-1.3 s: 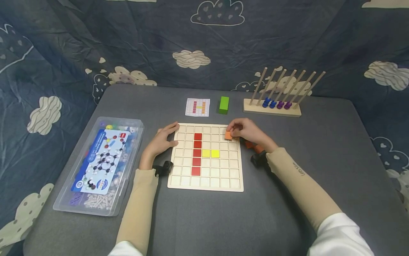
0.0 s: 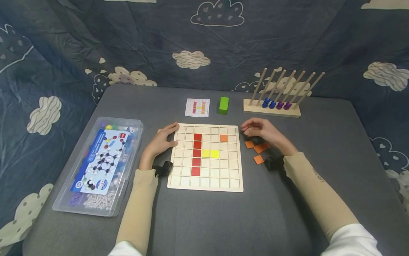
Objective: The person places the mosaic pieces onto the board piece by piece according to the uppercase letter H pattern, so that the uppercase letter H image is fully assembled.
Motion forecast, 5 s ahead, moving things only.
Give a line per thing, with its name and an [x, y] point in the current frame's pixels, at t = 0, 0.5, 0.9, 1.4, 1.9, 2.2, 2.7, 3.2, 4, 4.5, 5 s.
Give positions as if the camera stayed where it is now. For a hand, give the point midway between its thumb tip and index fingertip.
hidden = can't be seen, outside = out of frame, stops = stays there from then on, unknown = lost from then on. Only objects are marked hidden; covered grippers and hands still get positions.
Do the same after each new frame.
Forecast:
orange square mosaic tile: [249, 144] [249, 144] [249, 144] [250, 144] [244, 142] [231, 143] [224, 145] stops
right hand: [248, 129] [257, 133] [256, 139] [255, 142] [249, 137] [237, 139] [229, 142] [241, 136] [273, 134] [271, 141] [271, 144]

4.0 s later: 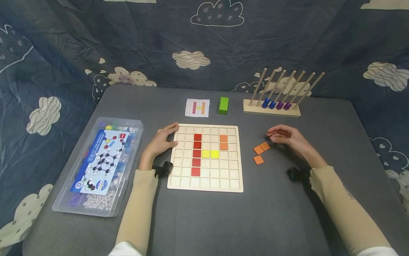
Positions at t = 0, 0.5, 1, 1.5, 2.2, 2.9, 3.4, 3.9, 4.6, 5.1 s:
orange square mosaic tile: [265, 146] [265, 146] [265, 146] [267, 145] [240, 147] [224, 154] stops
right hand: [273, 135] [271, 141] [271, 144] [273, 142] [246, 143] [232, 149] [250, 139] [266, 139] [264, 146] [265, 147]

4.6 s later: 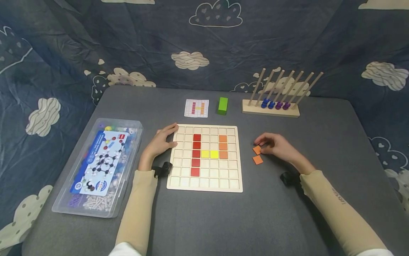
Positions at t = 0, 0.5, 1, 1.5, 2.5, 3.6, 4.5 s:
orange square mosaic tile: [258, 150] [259, 149] [250, 149] [227, 159] [224, 164] stops
right hand: [263, 146] [264, 147] [256, 145] [234, 155] [243, 151] [263, 153] [261, 158]

